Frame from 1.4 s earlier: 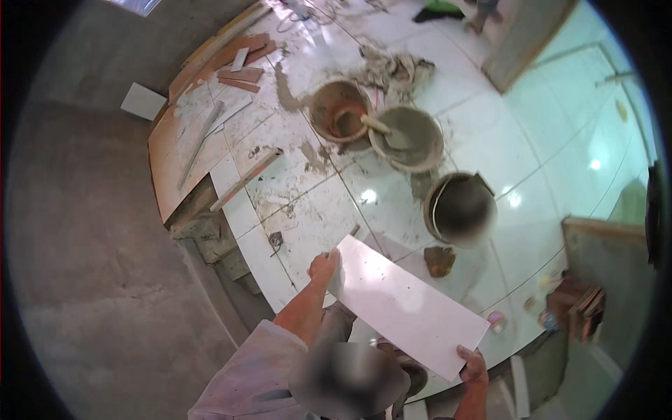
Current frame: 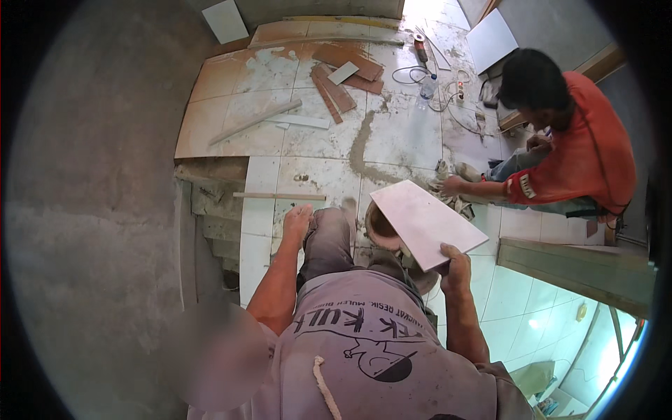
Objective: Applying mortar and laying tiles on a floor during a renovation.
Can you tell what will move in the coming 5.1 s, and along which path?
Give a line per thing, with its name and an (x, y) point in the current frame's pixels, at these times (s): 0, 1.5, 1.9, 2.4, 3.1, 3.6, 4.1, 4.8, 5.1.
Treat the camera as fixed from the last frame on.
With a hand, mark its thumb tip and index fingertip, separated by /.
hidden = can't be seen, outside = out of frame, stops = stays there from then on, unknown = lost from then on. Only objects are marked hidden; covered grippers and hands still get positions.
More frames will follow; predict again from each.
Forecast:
wide white rectangular tile: (425, 223) (351, 75) stops
left hand: (309, 208)/(310, 210) (361, 133)/(360, 138) (355, 138)/(354, 142) (346, 64)/(346, 69) (355, 132)/(350, 137) (408, 129)/(409, 128) (431, 137)/(429, 141) (422, 249)/(417, 244) (376, 314)/(376, 309)
right hand: (444, 247)/(439, 245) (365, 101)/(366, 104) (361, 101)/(362, 107) (370, 88)/(373, 95) (372, 236)/(373, 240) (336, 290)/(339, 295) (356, 231)/(354, 235) (272, 279)/(271, 279) (265, 329)/(264, 325)

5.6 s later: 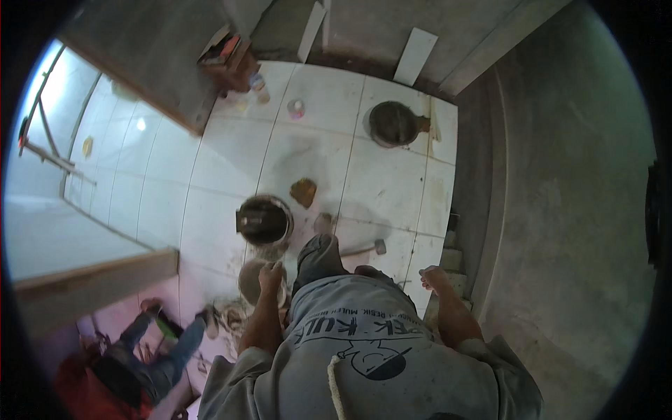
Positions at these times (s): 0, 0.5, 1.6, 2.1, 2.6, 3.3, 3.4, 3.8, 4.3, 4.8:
narrow white cut tile: (415, 57) (415, 57) (415, 53) (416, 65) (395, 46) (342, 46) (341, 45) (335, 39) stops
left hand: (279, 260)/(280, 265) (292, 133)/(293, 139) (337, 82)/(338, 83) (341, 79)/(340, 83) (340, 86)/(339, 94) (336, 90)/(338, 98) (337, 91)/(339, 99) (338, 87)/(341, 95) (344, 83)/(345, 91) (368, 107)/(364, 111)
right hand: (419, 266)/(421, 273) (422, 213)/(423, 216) (426, 42)/(427, 34) (423, 50)/(424, 49) (402, 30)/(401, 29) (344, 27)/(346, 26) (341, 26)/(342, 23) (340, 19)/(336, 13) (375, 53)/(376, 51) (415, 93)/(415, 94)

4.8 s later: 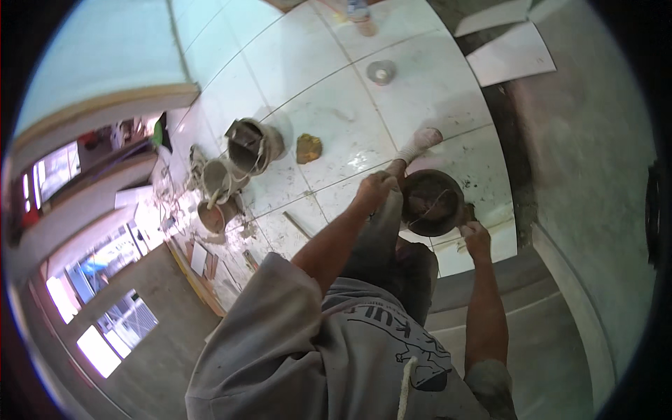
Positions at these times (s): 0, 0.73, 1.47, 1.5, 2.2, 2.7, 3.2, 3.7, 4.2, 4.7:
large dark mortar bucket: (253, 147) (253, 147) (250, 141) (250, 140) (272, 171) (288, 185) (265, 192) (285, 199) (387, 220) (466, 176)
rectangular steel trowel: (245, 136) (245, 136) (245, 136) (245, 136) (278, 160) (294, 170) (272, 178) (300, 190) (414, 225) (486, 182)
small dark mortar bucket: (430, 203) (430, 203) (430, 203) (430, 203) (430, 203) (418, 192) (356, 146) (345, 130) stops
left hand: (390, 183)/(389, 178) (259, 181)/(274, 194) (263, 170)/(266, 167) (261, 169)/(264, 165) (251, 203)/(252, 200) (271, 224)/(275, 217) (249, 227)/(248, 218) (255, 232)/(258, 223) (325, 233)/(333, 221) (419, 178)/(417, 172)
right hand: (464, 228)/(467, 225) (400, 245)/(406, 239) (330, 215)/(341, 215) (335, 217)/(346, 217) (434, 205)/(441, 210) (426, 195)/(426, 201) (364, 151)/(365, 156) (391, 188)/(396, 191) (429, 284)/(430, 285) (454, 315)/(458, 315)

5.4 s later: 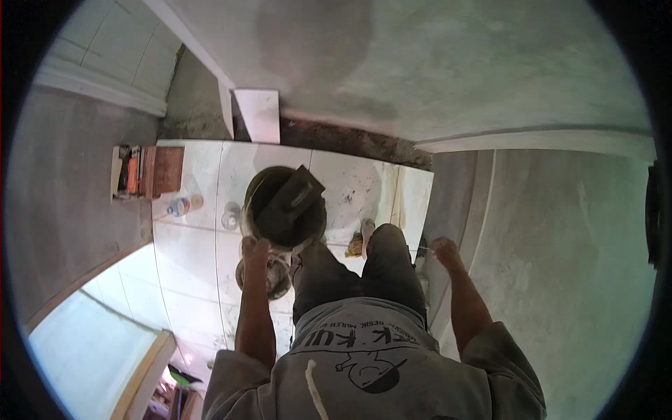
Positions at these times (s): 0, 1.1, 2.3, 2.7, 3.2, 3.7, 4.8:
large dark mortar bucket: (285, 208) (310, 183) (316, 178) (310, 182) (313, 181) (314, 179) (310, 186)
rectangular steel trowel: (297, 196) (319, 176) (332, 166) (327, 177) (329, 170) (323, 152) (333, 175)
left hand: (265, 239)/(261, 239) (283, 190)/(286, 194) (294, 179)/(291, 183) (285, 188)/(283, 193) (290, 184)/(288, 187) (291, 181)/(288, 182) (286, 195)/(286, 196)
right hand: (431, 246)/(431, 243) (320, 187)/(318, 177) (330, 177)/(331, 175) (325, 183)/(329, 182) (326, 185)/(325, 185) (325, 165)/(325, 163) (337, 185)/(337, 184)

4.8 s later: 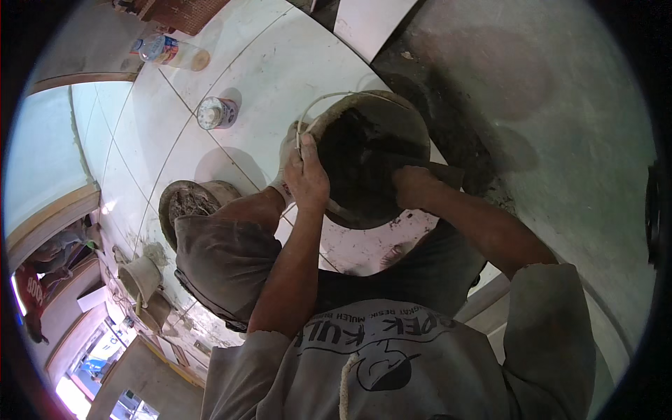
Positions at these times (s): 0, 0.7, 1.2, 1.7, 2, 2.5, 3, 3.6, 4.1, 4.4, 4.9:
large dark mortar bucket: (368, 160) (370, 160) (384, 149) (386, 148) (384, 147) (394, 150) (385, 158) stops
rectangular steel trowel: (412, 173) (396, 172) (419, 168) (490, 157) (496, 163) (434, 124) (402, 140) (429, 136) (414, 168) (435, 140) (420, 111)
left hand: (311, 139)/(311, 140) (304, 135)/(307, 133) (329, 114)/(333, 116) (324, 115)/(330, 115) (325, 115)/(331, 118) (359, 123)/(351, 118) (353, 126)/(341, 120) (369, 120)/(354, 117) (357, 117)/(346, 119) (365, 118)/(352, 115) (361, 123)/(346, 123)
right hand: (405, 194)/(406, 191) (385, 195)/(386, 190) (416, 192)/(424, 176) (477, 169)/(485, 161) (483, 181)/(492, 175) (420, 151)/(422, 151) (386, 179)/(387, 173) (415, 153)/(416, 149) (399, 187)/(401, 186) (415, 167)/(416, 165) (397, 144)/(399, 142)

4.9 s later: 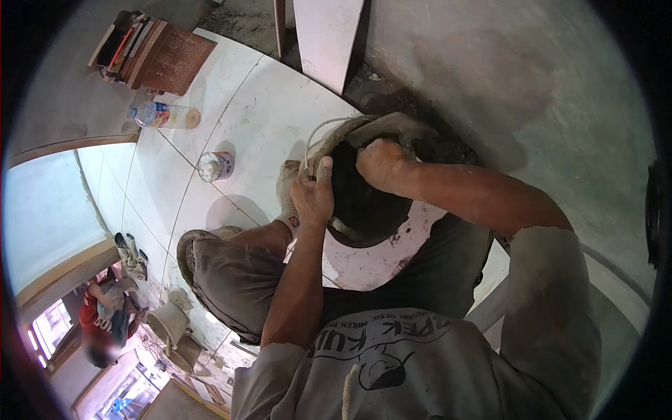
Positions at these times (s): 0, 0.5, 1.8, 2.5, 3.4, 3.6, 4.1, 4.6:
large dark mortar bucket: (363, 183) (360, 180) (350, 188) (362, 172) (357, 171) (366, 175) (361, 179) (367, 175)
rectangular steel trowel: (388, 131) (398, 146) (389, 208) (419, 185) (456, 168) (406, 150) (374, 149) (398, 130)
left hand: (328, 158)/(320, 160) (322, 154)/(316, 153) (300, 170)/(301, 168) (306, 153)/(314, 149) (299, 156)/(305, 151) (321, 155)/(317, 153) (314, 159)/(316, 156) (333, 147)/(327, 149)
right hand: (374, 167)/(376, 165) (387, 171)/(389, 166) (369, 219)/(386, 219) (423, 199)/(431, 202) (459, 197)/(463, 187) (396, 173)/(397, 171) (365, 191)/(368, 187) (380, 157)/(381, 156)

